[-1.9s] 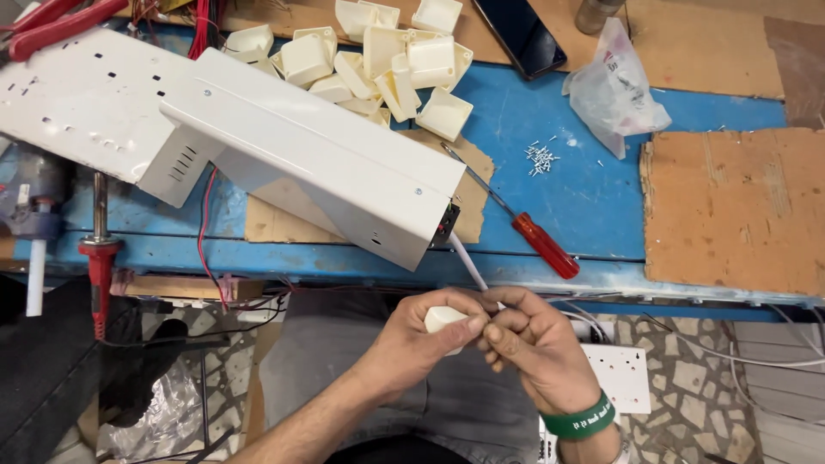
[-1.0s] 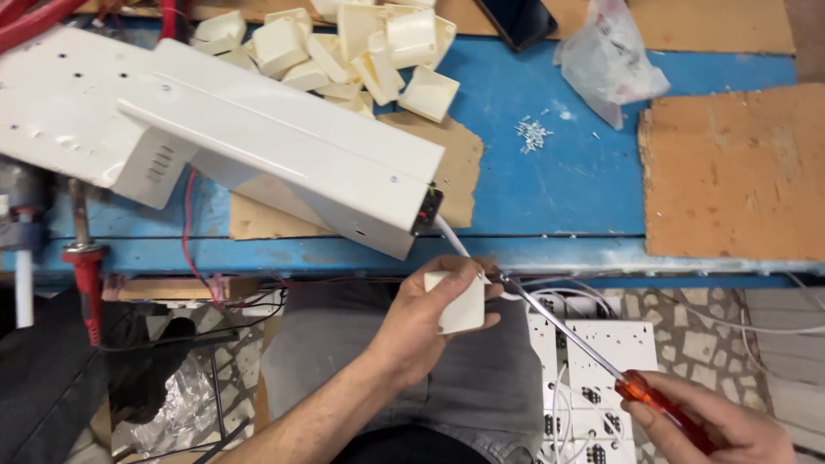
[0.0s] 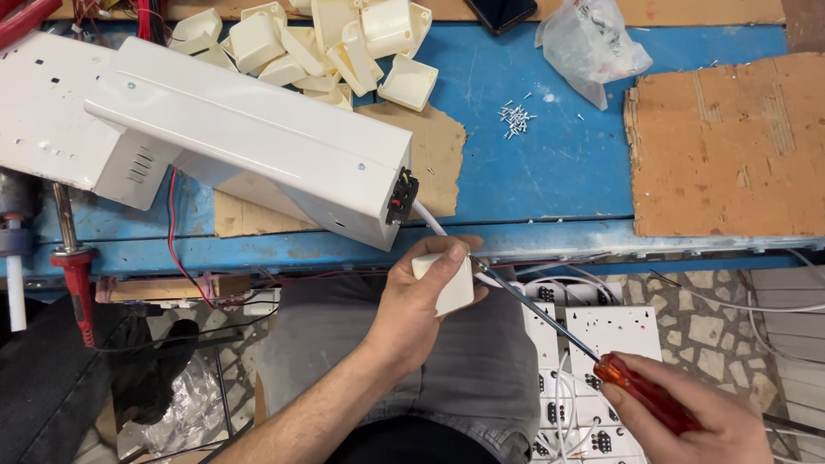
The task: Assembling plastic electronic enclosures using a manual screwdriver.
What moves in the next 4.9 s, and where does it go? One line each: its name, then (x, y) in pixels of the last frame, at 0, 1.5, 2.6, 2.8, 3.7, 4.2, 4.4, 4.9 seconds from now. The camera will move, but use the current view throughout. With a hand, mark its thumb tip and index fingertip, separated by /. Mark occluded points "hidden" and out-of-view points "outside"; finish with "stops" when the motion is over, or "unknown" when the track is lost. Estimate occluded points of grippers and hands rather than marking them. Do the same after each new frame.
red-handled screwdriver: (586, 351) (557, 342) (566, 344) (559, 345) (571, 223) (606, 250) (609, 276) (617, 261)
cream plastic cover: (446, 282) (462, 282) (453, 275) (456, 277) (494, 301) (440, 199) stops
small metal screw: (472, 259) (467, 240) (465, 240) (467, 240) hidden hidden hidden hidden
left hand: (456, 250)/(464, 252) (453, 238)/(466, 241) (452, 237)/(462, 234) (452, 239)/(463, 235) (488, 354)/(503, 242) (415, 230)/(485, 98) (410, 228)/(481, 104) (407, 226)/(480, 105)
right hand: (610, 390)/(623, 361) (597, 380)/(591, 357) (591, 379)/(601, 356) (599, 378)/(588, 361) (499, 355)/(531, 283) (603, 319)/(619, 289) (641, 338)/(658, 300) (656, 300)/(660, 267)

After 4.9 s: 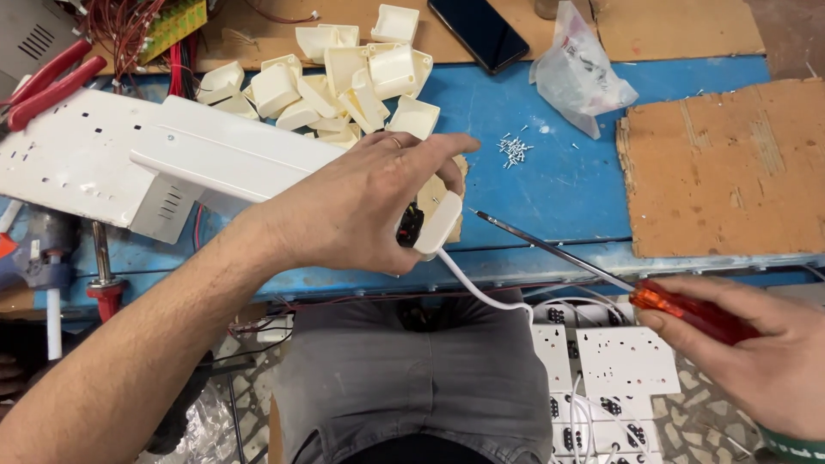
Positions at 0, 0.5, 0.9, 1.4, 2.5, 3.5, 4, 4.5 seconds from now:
red-handled screwdriver: (612, 280) (589, 262) (564, 250) (560, 246) (567, 255) (562, 242) (555, 246) (557, 247)
cream plastic cover: (440, 224) (435, 229) (418, 226) stops
long white enclosure with cable: (264, 157) (264, 157) (264, 157) (264, 157) (298, 184) stops
left hand: (413, 252)/(474, 145) (415, 248)/(471, 156) (399, 246)/(449, 151) (395, 247)/(447, 145) (252, 93)/(211, 77) (241, 101)/(206, 87) (240, 98)/(208, 83) (240, 97)/(208, 79)
right hand: (652, 316)/(654, 285) (632, 297)/(631, 261) (597, 280)/(602, 246) (594, 276)/(600, 245) (614, 278)/(619, 270) (597, 276)/(607, 244) (583, 277)/(597, 242) (587, 274)/(592, 259)

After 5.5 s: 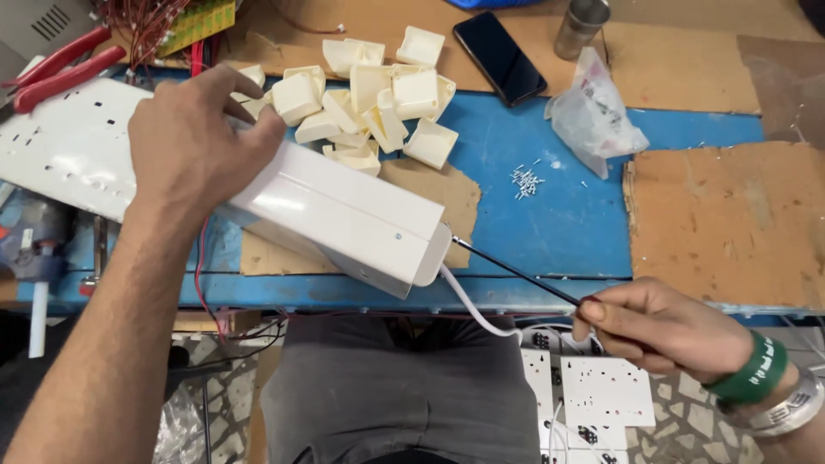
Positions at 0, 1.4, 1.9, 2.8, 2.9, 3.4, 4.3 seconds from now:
red-handled screwdriver: (565, 296) (589, 160) (572, 169) (504, 409) (493, 416) (508, 447) (548, 419)
small metal screw: hidden hidden hidden (447, 343) (442, 338) (453, 336) (467, 326)
left hand: (271, 115)/(251, 92) (265, 113)/(244, 91) (228, 89)/(216, 76) (433, 343)/(445, 342) (428, 339)/(441, 339) (438, 332)/(453, 335) (455, 350)/(456, 326)
right hand: (596, 312)/(590, 326) (585, 181)/(599, 173) (573, 204)/(590, 201) (479, 435)/(470, 428) outside/(477, 433) outside/(524, 454) (574, 453)/(578, 429)

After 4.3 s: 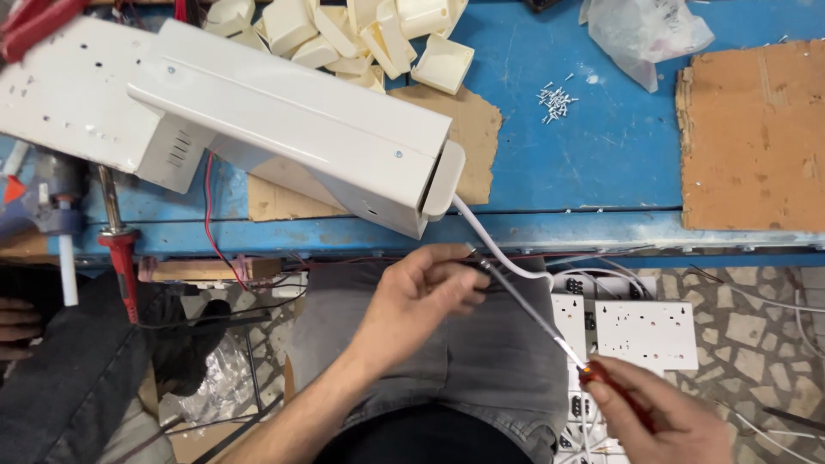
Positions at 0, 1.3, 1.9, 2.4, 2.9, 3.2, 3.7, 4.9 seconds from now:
red-handled screwdriver: (571, 353) (563, 295) (562, 281) (568, 270) (559, 263) (556, 263) (559, 257) (549, 277)
cream plastic cover: (443, 179) (442, 175) (427, 181) (427, 163) (419, 170) (416, 172) (420, 172) (428, 183)
small metal screw: (485, 262) (442, 225) (443, 213) hidden hidden hidden hidden hidden
left hand: (465, 279)/(467, 256) (415, 208)/(470, 130) (422, 272)/(421, 258) (418, 194)/(446, 184) (415, 193)/(440, 194) (411, 195)/(443, 200) (415, 196)/(440, 204) (241, 27)/(201, 28)
right hand: (599, 386)/(605, 362) (596, 329)/(599, 293) (591, 310)/(593, 275) (591, 297)/(594, 263) (587, 294)/(592, 259) (584, 291)/(586, 252) (587, 283)/(591, 248) (580, 311)/(587, 304)

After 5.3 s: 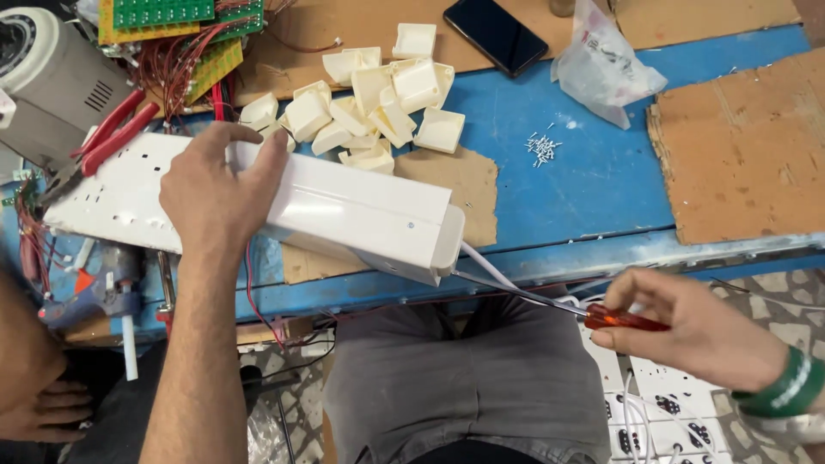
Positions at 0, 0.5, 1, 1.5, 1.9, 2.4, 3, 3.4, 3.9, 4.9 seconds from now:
red-handled screwdriver: (570, 309) (572, 310) (571, 301) (575, 307) (573, 316) (571, 308) (566, 319) (566, 304) (566, 319) (563, 338)
right hand: (604, 332)/(608, 326) (605, 340)/(614, 323) (600, 335)/(604, 311) (605, 340)/(603, 318) (605, 350)/(606, 334) (591, 338)/(594, 316) (596, 325)/(597, 316) (586, 332)/(591, 300) (602, 334)/(603, 313) (598, 334)/(597, 357)

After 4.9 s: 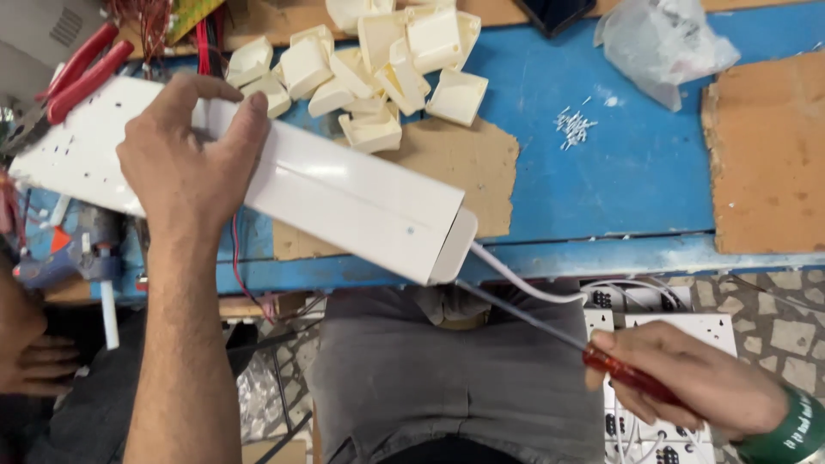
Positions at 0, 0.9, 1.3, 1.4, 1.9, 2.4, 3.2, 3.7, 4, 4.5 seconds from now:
red-handled screwdriver: (574, 343) (579, 337) (632, 319) (626, 304) (624, 284) (625, 279) (622, 286) (615, 291) (622, 280) (622, 280)
right hand: (614, 345)/(608, 367) (610, 350)/(606, 355) (658, 359)/(657, 336) (661, 346)/(668, 324) (660, 310)/(666, 288) (668, 295)/(670, 279) (658, 317)/(653, 306) (648, 301)/(652, 327) (660, 301)/(668, 277) (656, 300)/(657, 278)

